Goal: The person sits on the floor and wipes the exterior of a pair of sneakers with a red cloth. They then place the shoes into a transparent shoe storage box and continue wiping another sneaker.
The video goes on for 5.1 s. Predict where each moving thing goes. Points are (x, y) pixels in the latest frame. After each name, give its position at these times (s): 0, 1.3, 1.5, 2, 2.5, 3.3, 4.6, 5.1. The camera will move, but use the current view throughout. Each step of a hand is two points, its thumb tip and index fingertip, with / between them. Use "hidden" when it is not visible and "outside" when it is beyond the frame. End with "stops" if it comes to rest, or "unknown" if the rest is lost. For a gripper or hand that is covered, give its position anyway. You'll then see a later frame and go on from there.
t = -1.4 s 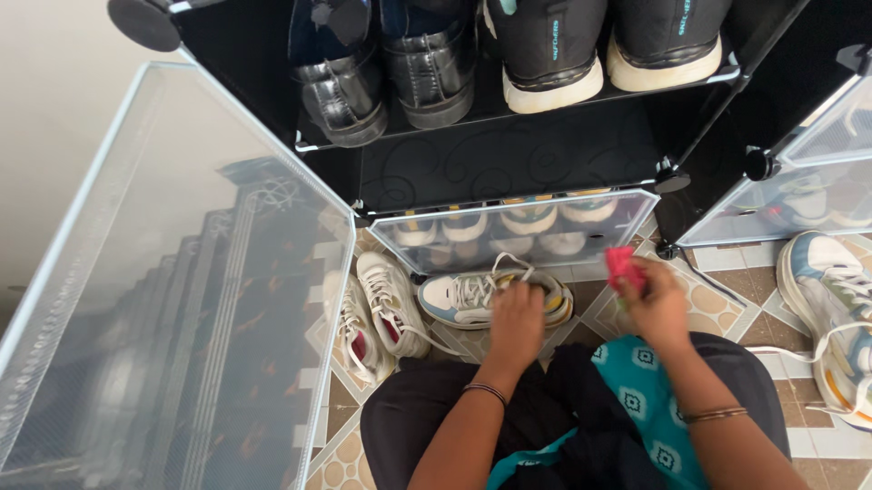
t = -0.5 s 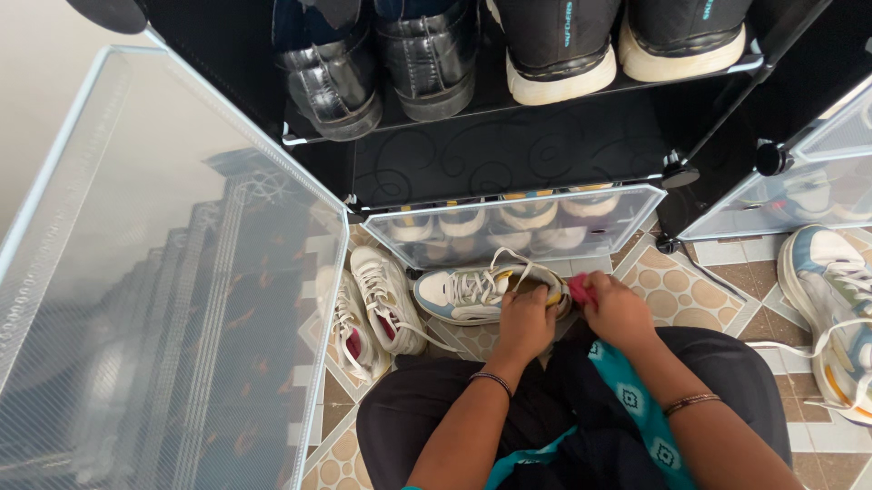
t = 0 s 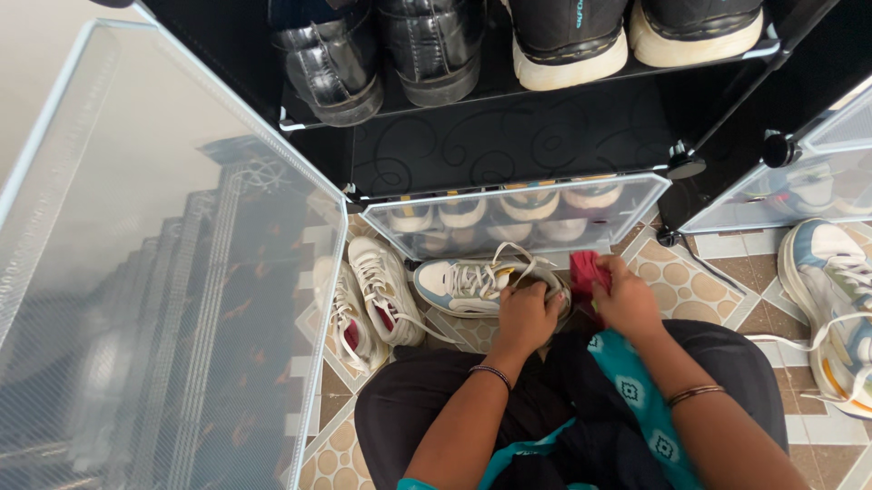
white and blue sneaker with yellow accents: (488, 287) (489, 288) (491, 288) (490, 291) (492, 290) (491, 304) (498, 306) (508, 307)
red cloth: (587, 275) (579, 298) (576, 297) (577, 291) (572, 284) (566, 286) (543, 307) (541, 307)
left hand: (561, 295)/(548, 296) (548, 283)/(549, 301) (548, 284)/(551, 299) (551, 285)/(552, 297) (566, 301)/(549, 298) (545, 305)/(542, 302) (520, 323)/(526, 320) (495, 301)/(512, 301)
right hand: (591, 289)/(595, 268) (584, 325)/(573, 309) (579, 328)/(566, 313) (592, 302)/(582, 286) (584, 292)/(579, 275) (577, 296)/(568, 278) (551, 336)/(540, 305) (552, 320)/(542, 305)

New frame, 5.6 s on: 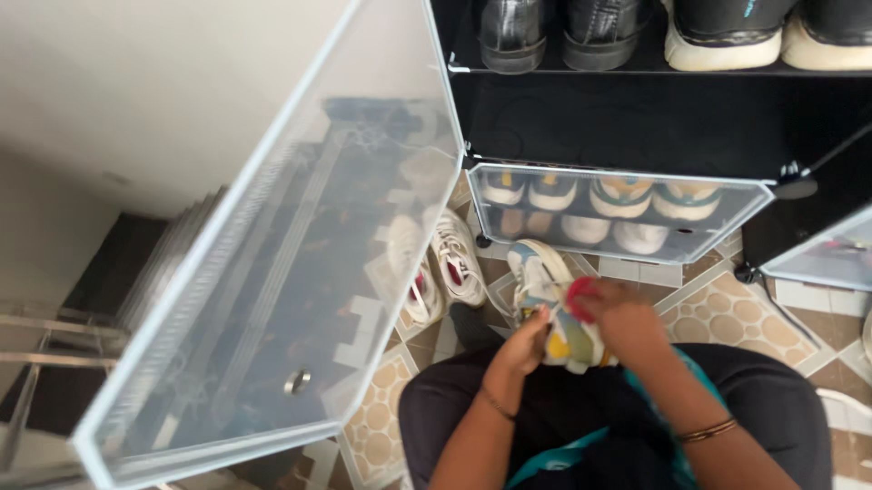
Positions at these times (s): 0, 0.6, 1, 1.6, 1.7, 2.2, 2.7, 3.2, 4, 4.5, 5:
white and blue sneaker with yellow accents: (556, 304) (536, 299) (551, 317) (557, 334) (560, 336) (554, 325) stops
red cloth: (583, 298) (591, 311) (578, 327) (545, 334) (559, 322) (544, 321) (534, 328) (558, 309) (558, 310) (566, 305) (570, 303)
left hand: (540, 308)/(557, 298) (536, 314)/(535, 295) (534, 358)/(539, 340) (518, 362)/(523, 346) (520, 362)/(528, 344) (524, 355)/(528, 333) (528, 349)/(531, 330) stops
right hand: (591, 316)/(575, 300) (603, 320)/(594, 301) (591, 333)/(583, 316) (555, 346)/(545, 331) (561, 337)/(553, 323) (554, 338)/(542, 323) (550, 341)/(535, 324) (563, 324)/(551, 306) (564, 322)/(554, 305) (567, 317)/(560, 301) (572, 316)/(563, 302)

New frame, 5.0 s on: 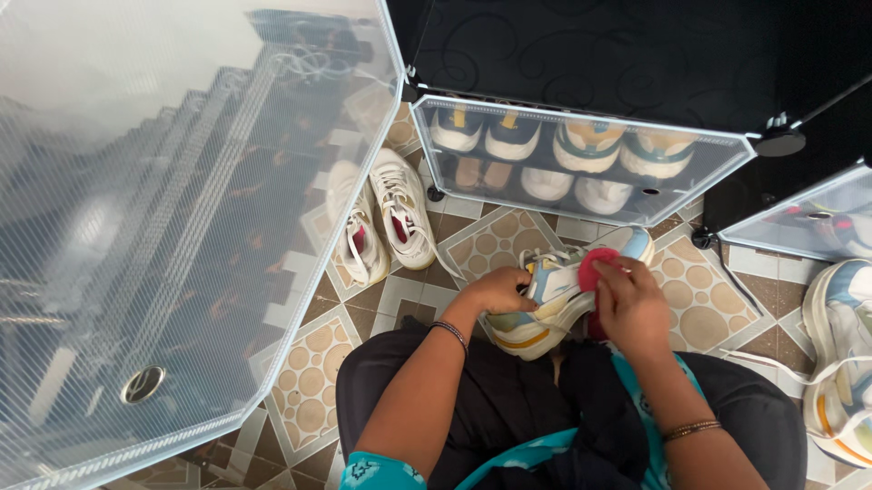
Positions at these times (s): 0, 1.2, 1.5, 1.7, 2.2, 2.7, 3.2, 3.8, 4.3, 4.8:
red cloth: (597, 269) (535, 321) (573, 305) (594, 284) (596, 289) (601, 289) (592, 272) (592, 274) (594, 282) (577, 282)
left hand: (534, 311)/(531, 296) (539, 279)/(524, 268) (538, 281)/(526, 268) (538, 281)/(526, 269) (540, 284)/(526, 273) (541, 286)/(529, 273) (544, 292)/(527, 280) (550, 298)/(537, 285) (536, 299)/(541, 286) (544, 299)/(531, 289)
right hand: (596, 285)/(590, 268) (550, 336)/(539, 323) (579, 312)/(572, 302) (592, 298)/(589, 283) (603, 293)/(599, 280) (608, 292)/(606, 276) (605, 284)/(603, 266) (603, 284)/(596, 268) (604, 285)/(599, 272) (588, 294)/(585, 278)

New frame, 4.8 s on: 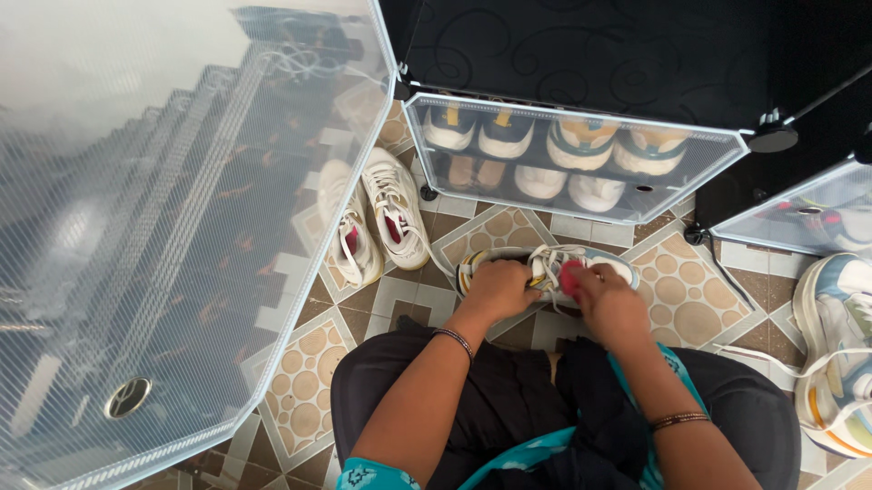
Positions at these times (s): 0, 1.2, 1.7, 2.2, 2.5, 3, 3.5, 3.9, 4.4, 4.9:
red cloth: (572, 279) (621, 285) (602, 272) (579, 263) (564, 271) (581, 281) (593, 280) (583, 285) (596, 302) (602, 302)
left hand: (540, 296)/(526, 287) (538, 294)/(526, 285) (535, 297)/(525, 285) (535, 297)/(526, 285) (535, 298)/(526, 285) (538, 296)/(525, 286) (550, 285)/(530, 271) (547, 287)/(540, 272) (532, 284)/(529, 267) (523, 288)/(525, 264)
right hand: (583, 291)/(581, 275) (630, 286)/(629, 267) (609, 280)/(608, 255) (588, 279)/(583, 256) (573, 288)/(558, 264) (589, 287)/(576, 271) (602, 278)/(596, 254) (597, 287)/(583, 265) (611, 286)/(600, 269) (614, 290)/(604, 266)

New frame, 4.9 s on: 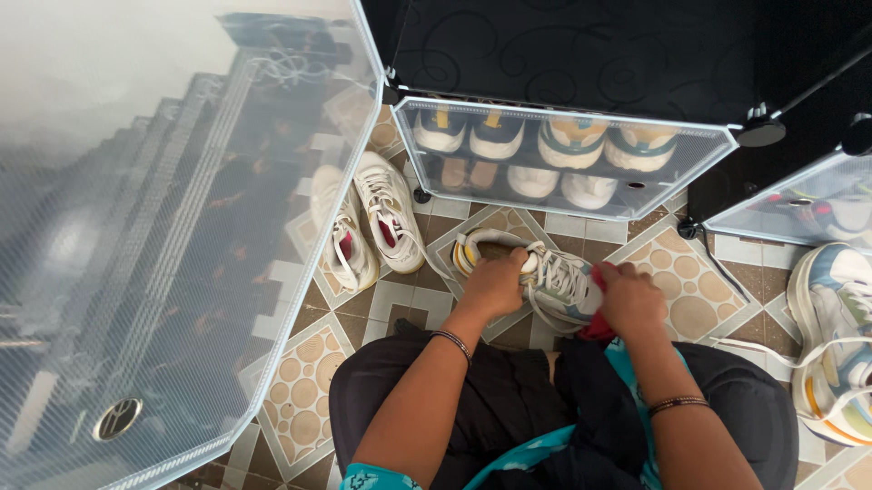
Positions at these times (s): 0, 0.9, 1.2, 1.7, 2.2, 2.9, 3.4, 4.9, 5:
red cloth: (598, 299) (599, 297) (583, 272) (569, 265) (549, 271) (495, 324) (498, 337) (569, 283) (574, 286)
left hand: (520, 287)/(521, 263) (528, 272)/(517, 253) (518, 252)/(499, 246) (512, 249)/(493, 247) (507, 242)/(493, 248) (524, 259)/(506, 266) (520, 255)/(503, 259) (527, 260)/(513, 258) (527, 262)/(516, 256)
right hand: (609, 288)/(599, 264) (615, 283)/(609, 255) (598, 280)/(585, 254) (587, 282)/(571, 259) (567, 294)/(548, 269) (517, 347)/(490, 329) (518, 361)/(497, 347) (591, 285)/(579, 265) (595, 285)/(584, 269)

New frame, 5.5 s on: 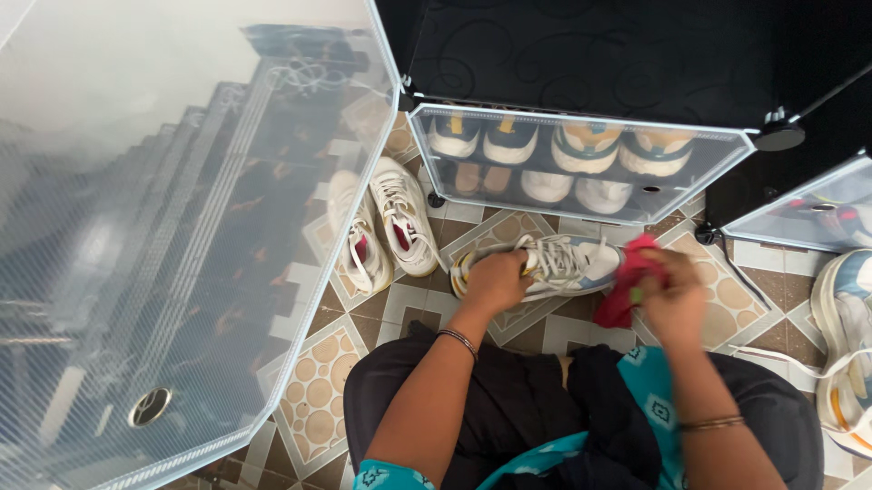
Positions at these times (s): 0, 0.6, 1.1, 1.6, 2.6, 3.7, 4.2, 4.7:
red cloth: (628, 282) (600, 258) (605, 255) (602, 252) (615, 249) (580, 260) (564, 268) (564, 268)
left hand: (536, 281)/(527, 265) (546, 287)/(531, 282) (544, 293)/(531, 286) (543, 303)/(526, 297) (543, 316)/(526, 305) (530, 292)/(517, 269) (529, 295)/(519, 280) (533, 292)/(520, 280)
right hand: (650, 273)/(646, 255) (605, 276)/(598, 252) (601, 267)/(603, 245) (603, 267)/(597, 243) (620, 266)/(621, 242) (597, 277)/(593, 248) (583, 289)/(569, 253) (585, 291)/(570, 254)

